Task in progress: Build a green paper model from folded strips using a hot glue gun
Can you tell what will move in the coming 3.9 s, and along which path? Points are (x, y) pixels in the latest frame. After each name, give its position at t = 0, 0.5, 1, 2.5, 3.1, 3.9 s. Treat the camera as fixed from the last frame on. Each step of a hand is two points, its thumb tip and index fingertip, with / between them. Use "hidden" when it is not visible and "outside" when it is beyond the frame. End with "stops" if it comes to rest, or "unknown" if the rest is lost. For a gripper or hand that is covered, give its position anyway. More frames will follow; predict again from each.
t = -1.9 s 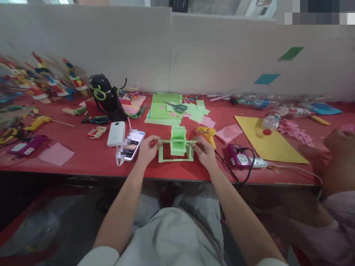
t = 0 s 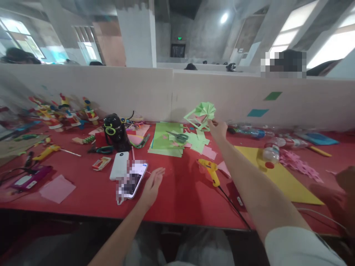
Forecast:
green paper model: (201, 115) (195, 126) stops
smartphone with lit screen: (133, 180) (133, 180) (133, 178) (115, 175) (116, 178) (116, 181)
left hand: (160, 174)/(163, 169) (166, 179)/(166, 189) (152, 180)/(144, 163) (124, 182)/(104, 179) (127, 184)/(100, 181) (167, 183)/(165, 188)
right hand: (209, 120)/(207, 124) (211, 132)/(213, 140) (183, 179)/(178, 169) (190, 177)/(188, 173) (190, 177)/(188, 173) (216, 186)/(220, 181)

